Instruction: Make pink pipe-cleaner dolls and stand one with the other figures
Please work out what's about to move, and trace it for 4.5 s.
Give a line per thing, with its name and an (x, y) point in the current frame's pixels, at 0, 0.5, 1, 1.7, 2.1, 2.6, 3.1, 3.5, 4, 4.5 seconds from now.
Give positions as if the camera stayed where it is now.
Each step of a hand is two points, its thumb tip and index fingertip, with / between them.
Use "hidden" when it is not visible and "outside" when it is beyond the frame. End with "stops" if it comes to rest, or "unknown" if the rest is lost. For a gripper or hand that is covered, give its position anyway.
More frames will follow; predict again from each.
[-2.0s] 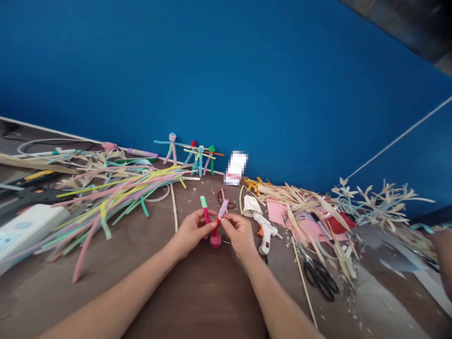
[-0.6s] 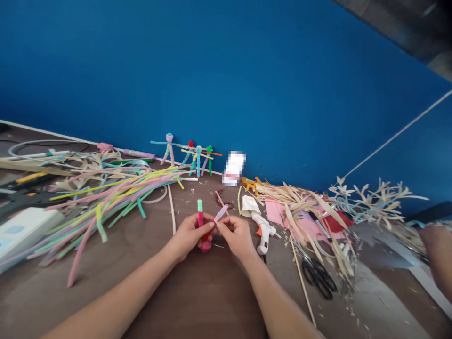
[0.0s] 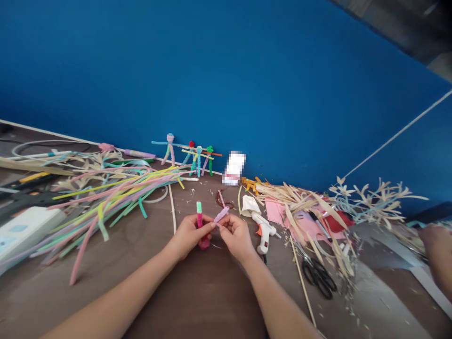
pink pipe-cleaner doll: (207, 227) (205, 226) (205, 226) (210, 247) (208, 234) (198, 229) (198, 232) (201, 231) (198, 224) (195, 226)
left hand: (217, 223)/(216, 225) (216, 224)/(212, 229) (215, 226)/(211, 229) (212, 263)/(211, 267) (207, 244)/(205, 251) (212, 224)/(207, 230) (210, 229)/(206, 231) (211, 224)/(209, 225) (205, 217)/(204, 215) (200, 216)/(200, 215)
right hand: (218, 226)/(218, 227) (218, 225)/(216, 227) (215, 229)/(214, 230) (221, 251)/(218, 252) (217, 237)/(218, 240) (216, 230)/(211, 233) (218, 228)/(214, 234) (224, 227)/(218, 227) (277, 228)/(275, 239) (271, 242)/(273, 247)

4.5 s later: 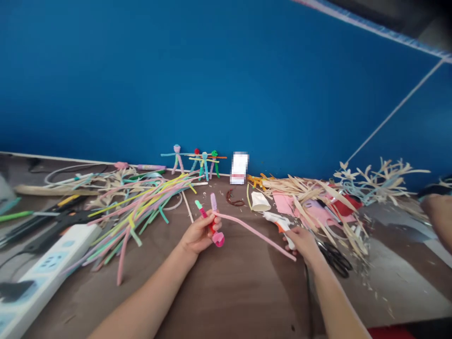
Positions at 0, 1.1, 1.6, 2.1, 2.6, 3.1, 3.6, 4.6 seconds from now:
pink pipe-cleaner doll: (213, 225) (215, 225) (216, 226) (216, 225) (219, 227) (216, 224) (213, 219) (223, 238)
white hot glue gun: (282, 225) (254, 221) (253, 221) (284, 228) (273, 222) stops
left hand: (216, 216)/(215, 215) (219, 215)/(218, 213) (220, 215)/(220, 214) (220, 216)/(219, 214) (226, 219)/(225, 218) (225, 218)/(225, 220) (229, 225)/(227, 222) (225, 242)/(224, 247)
right hand: (283, 231)/(286, 236) (254, 237)/(261, 233) (255, 237)/(262, 233) (281, 236)/(284, 237) (285, 223)/(285, 221) (232, 221)/(228, 226) (233, 223)/(227, 225) (233, 234)/(232, 237)

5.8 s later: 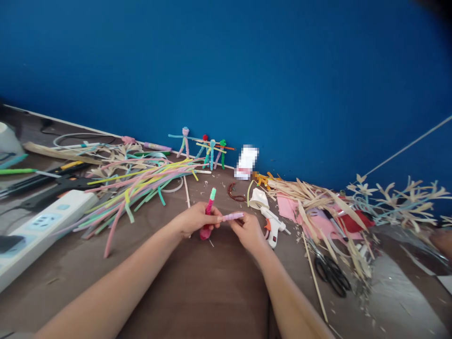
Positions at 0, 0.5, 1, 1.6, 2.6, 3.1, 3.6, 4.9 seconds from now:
pink pipe-cleaner doll: (211, 218) (220, 226) (221, 225) (222, 227) (225, 217) (226, 226) (225, 221) (213, 205)
left hand: (225, 220)/(221, 224) (221, 236)/(221, 238) (226, 232)/(226, 233) (222, 235)/(215, 238) (223, 226)/(225, 217) (226, 235)/(223, 238) (226, 231)/(224, 230) (220, 213)/(223, 214)
right hand: (231, 220)/(225, 220) (228, 229)/(227, 231) (230, 228)/(227, 241) (225, 232)/(226, 237) (231, 226)/(232, 227) (231, 232)/(229, 235) (230, 228)/(225, 226) (225, 228)/(220, 212)

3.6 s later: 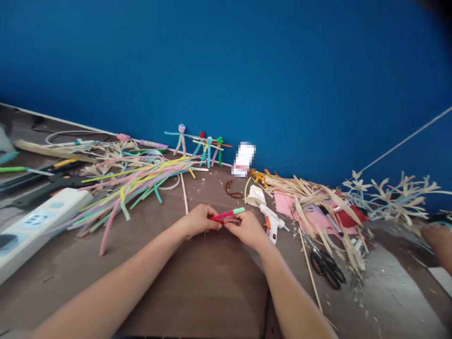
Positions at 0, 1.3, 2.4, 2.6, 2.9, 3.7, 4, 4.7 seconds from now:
pink pipe-cleaner doll: (222, 218) (210, 202) (212, 206) (218, 219) (221, 227) (211, 202) (210, 206) (209, 199)
left hand: (223, 227)/(221, 227) (217, 209)/(220, 211) (223, 216)/(220, 218) (224, 230)/(219, 233) (224, 237)/(217, 240) (222, 209)/(218, 213) (221, 208)/(218, 209) (220, 202)/(218, 201)
right hand: (228, 225)/(223, 222) (222, 224)/(217, 209) (229, 215)/(225, 216) (230, 223)/(227, 225) (227, 231)/(225, 230) (225, 221)/(218, 212) (226, 219)/(218, 211) (229, 220)/(220, 208)

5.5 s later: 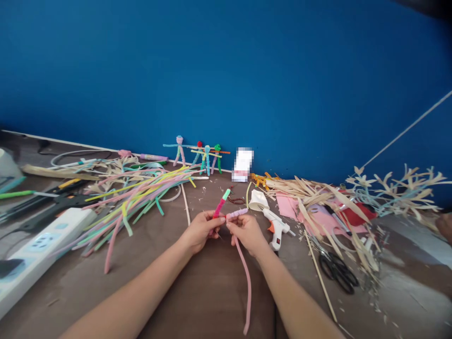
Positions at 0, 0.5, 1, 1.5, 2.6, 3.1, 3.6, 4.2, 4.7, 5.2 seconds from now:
pink pipe-cleaner doll: (219, 215) (218, 225) (225, 229) (215, 213) (218, 222) (228, 231) (225, 226) (216, 213) (214, 216) (227, 232)
left hand: (227, 218)/(226, 220) (225, 232)/(222, 236) (225, 237)/(223, 241) (222, 218)/(220, 224) (225, 229)/(222, 232) (225, 240)/(221, 243) (224, 234)/(221, 236) (224, 218)/(221, 224) (220, 216)/(220, 218) (225, 242)/(223, 245)
right hand: (226, 223)/(225, 223) (228, 238)/(229, 245) (230, 231)/(226, 234) (229, 231)/(222, 219) (227, 228)/(227, 229) (228, 235)/(230, 236) (230, 228)/(228, 229) (228, 227)/(219, 221) (228, 222)/(223, 221) (230, 235)/(235, 239)

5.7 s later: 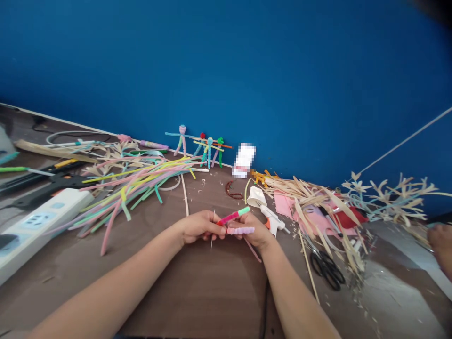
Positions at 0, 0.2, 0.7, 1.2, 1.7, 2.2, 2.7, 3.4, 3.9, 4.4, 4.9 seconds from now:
pink pipe-cleaner doll: (226, 223) (224, 220) (221, 218) (223, 208) (220, 210) (221, 212) (222, 212) (223, 210) (221, 211) (221, 214) (218, 209)
left hand: (228, 232)/(225, 236) (227, 229)/(225, 230) (225, 225)/(224, 224) (227, 214)/(227, 215) (222, 207)/(227, 209) (222, 207)/(224, 212) (222, 208)/(224, 207) (228, 213)/(229, 216) (228, 217)/(226, 220) (229, 221)/(225, 225) (228, 211)/(227, 213)
right hand: (228, 224)/(226, 228) (228, 222)/(226, 221) (238, 210)/(238, 204) (227, 213)/(225, 211) (230, 212)/(229, 206) (229, 212)/(227, 207) (228, 213)/(227, 209) (229, 212)/(228, 209) (226, 217)/(225, 214) (228, 221)/(223, 225) (225, 217)/(227, 218)

